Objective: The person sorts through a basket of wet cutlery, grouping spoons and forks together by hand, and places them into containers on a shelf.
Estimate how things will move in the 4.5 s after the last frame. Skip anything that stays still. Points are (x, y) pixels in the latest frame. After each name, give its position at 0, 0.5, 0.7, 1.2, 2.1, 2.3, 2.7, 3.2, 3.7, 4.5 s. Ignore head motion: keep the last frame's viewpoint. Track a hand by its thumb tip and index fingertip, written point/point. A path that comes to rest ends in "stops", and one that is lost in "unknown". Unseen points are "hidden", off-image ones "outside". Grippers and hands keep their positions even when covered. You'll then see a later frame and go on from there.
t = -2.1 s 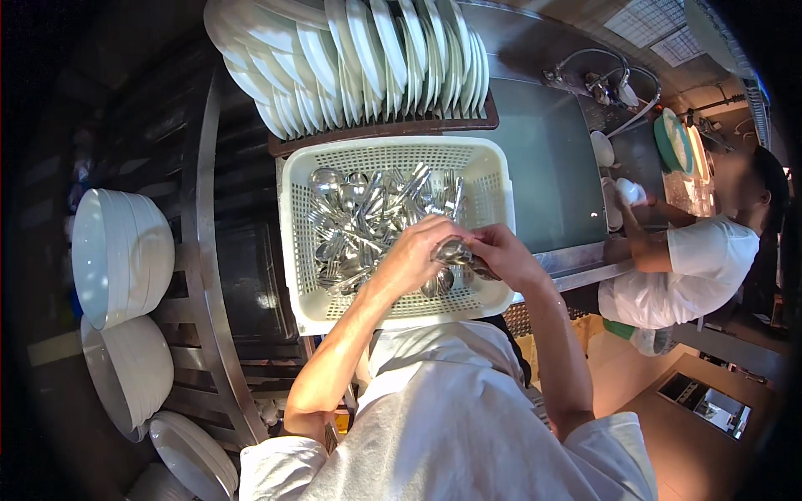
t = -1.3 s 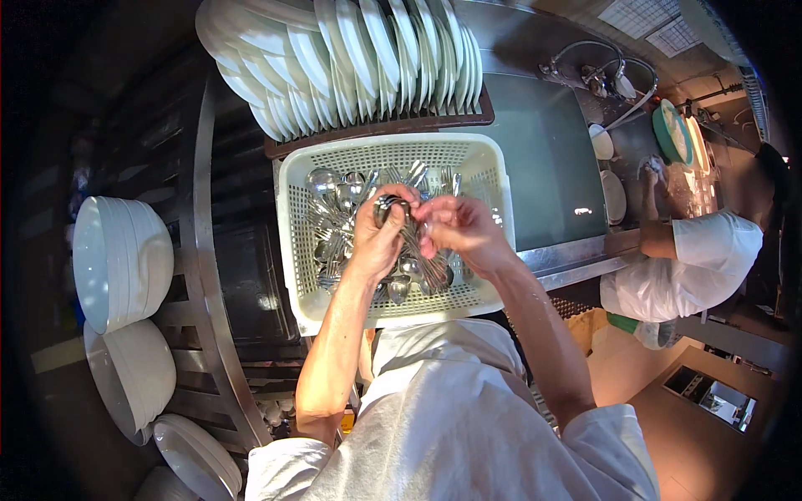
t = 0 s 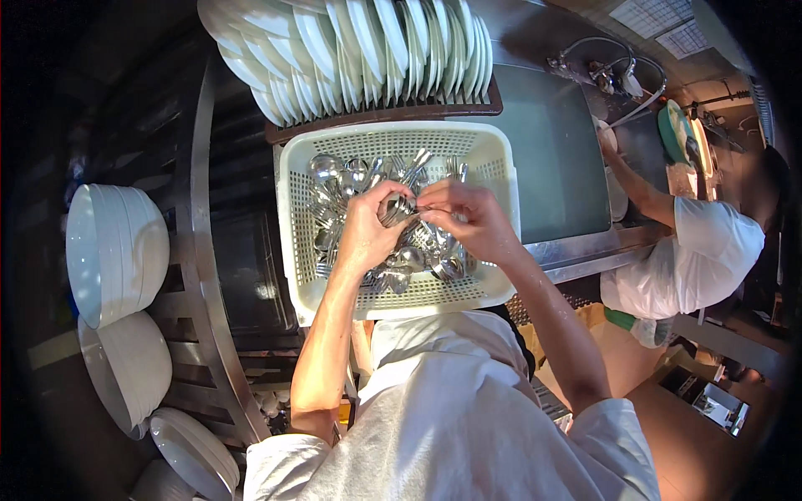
bunch of steel spoons: (399, 215) (367, 207) (394, 207) (365, 215) (361, 224) (334, 229) (351, 240) (367, 230) (307, 232) (293, 261)
left hand: (421, 217)/(409, 195) (390, 191)/(379, 177) (425, 209)/(413, 189) (364, 188)/(354, 176) (333, 191)/(325, 184) (311, 189)/(305, 183) (346, 204)/(338, 196) (385, 227)/(377, 206) (305, 208)/(295, 197) (283, 229)/(269, 219)
right hand: (432, 209)/(425, 202) (468, 212)/(473, 208) (423, 201)/(426, 191) (470, 246)/(466, 237) (435, 230)/(435, 226) (420, 269)/(426, 247) (441, 261)/(453, 259) (417, 194)/(412, 217) (438, 244)/(435, 240) (352, 229)/(342, 221)

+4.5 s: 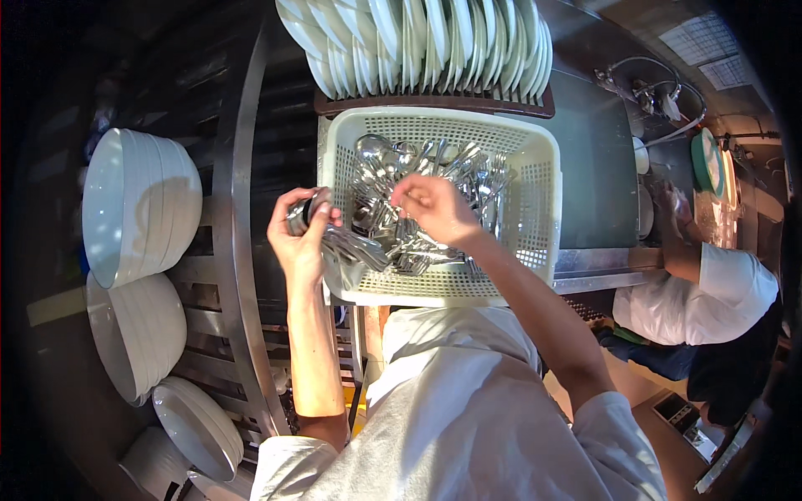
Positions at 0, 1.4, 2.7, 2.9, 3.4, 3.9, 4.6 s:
bunch of steel spoons: (336, 235) (324, 260) (320, 255) (322, 253) (341, 234) (325, 260) (327, 251)
steel spoon: hidden hidden (381, 211) (430, 209) (357, 221) hidden hidden
left hand: (330, 201)/(316, 188) (327, 225)/(312, 215) (309, 219)/(296, 209) (314, 215)/(301, 204) (344, 201)/(326, 188) (314, 220)/(300, 210) (324, 211)/(308, 205)
right hand: (399, 211)/(390, 201) (363, 221)/(365, 218) (390, 204)/(382, 198) (449, 202)/(429, 195) (353, 186)/(344, 179) (379, 213)/(369, 196) (340, 229)/(323, 221)

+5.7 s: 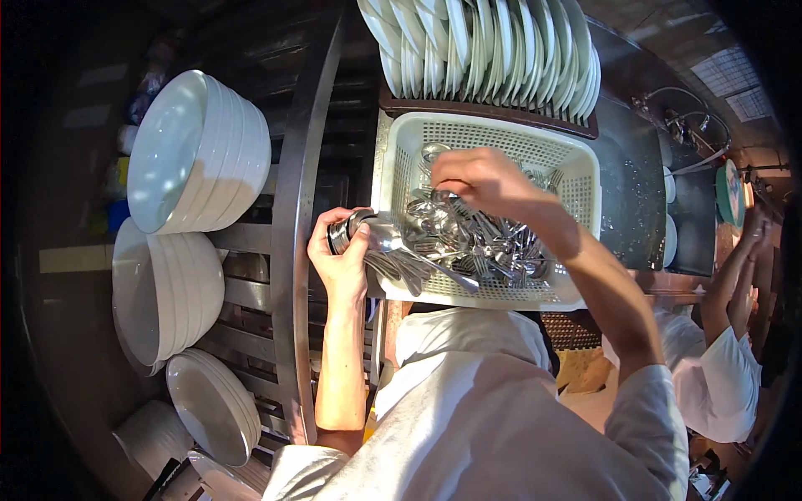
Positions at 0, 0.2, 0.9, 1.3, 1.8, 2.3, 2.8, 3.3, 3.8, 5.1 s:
bunch of steel spoons: (380, 250) (398, 241) (460, 254) (472, 281) (407, 401) (346, 435) (341, 441) hidden hidden hidden
left hand: (368, 221)/(352, 208) (388, 212)/(374, 200) (462, 224)/(438, 207) (479, 253)/(451, 245) (404, 390)/(398, 386) (319, 445)/(311, 445) (313, 437)/(302, 435) (343, 415)/(323, 417) (443, 286)/(439, 282) (461, 189)/(455, 189)
right hand: (441, 185)/(437, 182) (418, 220)/(418, 209) (464, 215)/(461, 207) (470, 297)/(457, 288) (430, 403)/(440, 385) (418, 393)/(413, 376) (435, 380)/(430, 366) (504, 314)/(487, 304) (617, 215)/(613, 216) (510, 211)/(498, 197)

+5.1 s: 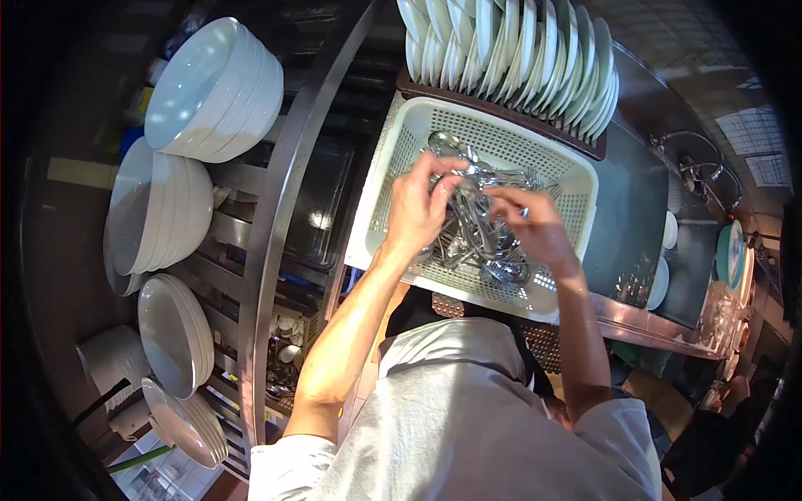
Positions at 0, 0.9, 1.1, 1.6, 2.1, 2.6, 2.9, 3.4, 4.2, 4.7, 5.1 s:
bunch of steel spoons: (461, 188) (398, 237) (403, 238) (384, 217) (369, 233) (393, 213) (384, 218) (380, 237) (384, 219) (371, 237) (370, 242)
left hand: (455, 172)/(450, 171) (388, 177)/(392, 188) (393, 181)/(391, 195) (380, 182)/(364, 189) (353, 186)/(356, 186) (400, 177)/(400, 183) (366, 167)/(358, 174) (379, 188)/(369, 191) (401, 187)/(380, 187) (362, 192)/(358, 184) (364, 200)/(361, 193)
right hand: (499, 204)/(490, 189) (456, 222)/(439, 216) (440, 224)/(428, 213) (403, 191)/(385, 191) (425, 211)/(425, 204) (412, 182)/(412, 182) (449, 158)/(454, 156) (432, 183)/(436, 157) (413, 170)/(410, 161) (428, 186)/(415, 169) (421, 204)/(414, 192)

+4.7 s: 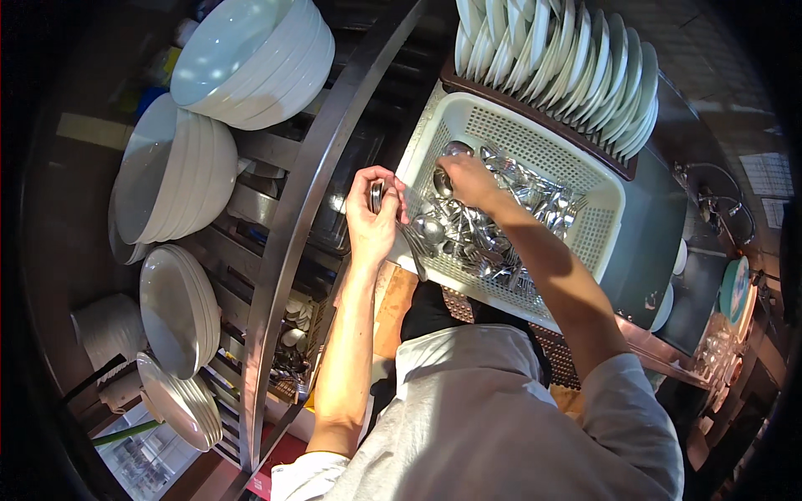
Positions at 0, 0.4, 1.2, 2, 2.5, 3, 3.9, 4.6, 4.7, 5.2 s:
bunch of steel spoons: (401, 228) (398, 233) (397, 223) (405, 213) (393, 228) (399, 228) (430, 218) (408, 222) (404, 224) (413, 220)
left hand: (396, 180)/(394, 171) (397, 188)/(395, 180) (403, 181)/(391, 178) (411, 188)/(397, 184) (388, 193)/(381, 186) (395, 192)/(389, 183) (451, 201)/(436, 189) (407, 194)/(401, 188) (401, 193)/(396, 184) (431, 197)/(412, 191)
right hand: (456, 181)/(445, 163) (446, 198)/(440, 186) (414, 167)/(416, 166) (411, 183)/(400, 176) (449, 169)/(450, 151) (469, 154)/(469, 148) (489, 206)/(482, 199) (467, 179)/(467, 179) (469, 171)/(471, 171) (477, 161)/(476, 158)

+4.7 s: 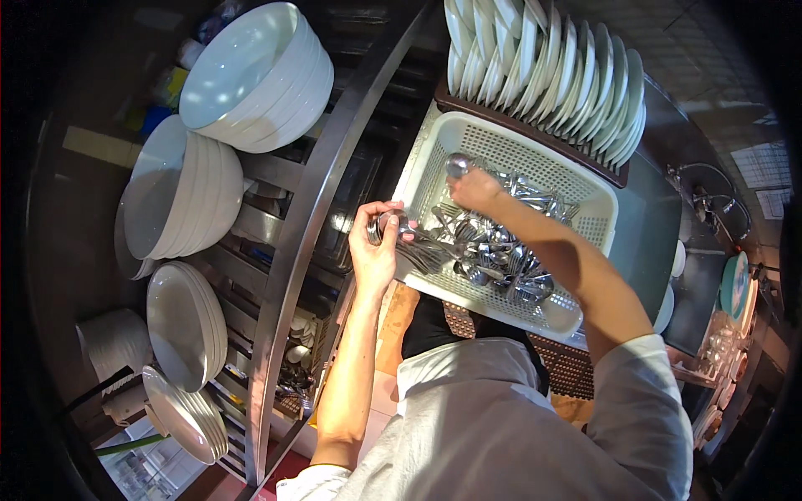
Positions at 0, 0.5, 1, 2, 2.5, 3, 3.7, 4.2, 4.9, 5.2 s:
bunch of steel spoons: (403, 242) (412, 238) (433, 228) (401, 239) (381, 252) (384, 254) (393, 252) (398, 249) (414, 229) (386, 238)
round steel soup spoon: hidden hidden hidden hidden hidden (473, 257) (471, 204) hidden hidden hidden
left hand: (399, 212)/(395, 204) (428, 215)/(410, 210) (432, 188)/(428, 186) (378, 189)/(380, 186) (358, 207)/(361, 204) (363, 208)/(363, 205) (378, 207)/(377, 203) (382, 205)/(383, 203) (421, 200)/(411, 195) (373, 203)/(368, 190)
right hand: (466, 188)/(467, 188) (471, 179)/(471, 176) (499, 201)/(502, 195) (491, 261)/(486, 244) (493, 234)/(487, 217) (493, 259)/(490, 250) (495, 232)/(498, 233) (502, 239)/(505, 219) (445, 187)/(433, 187) (454, 213)/(443, 204)

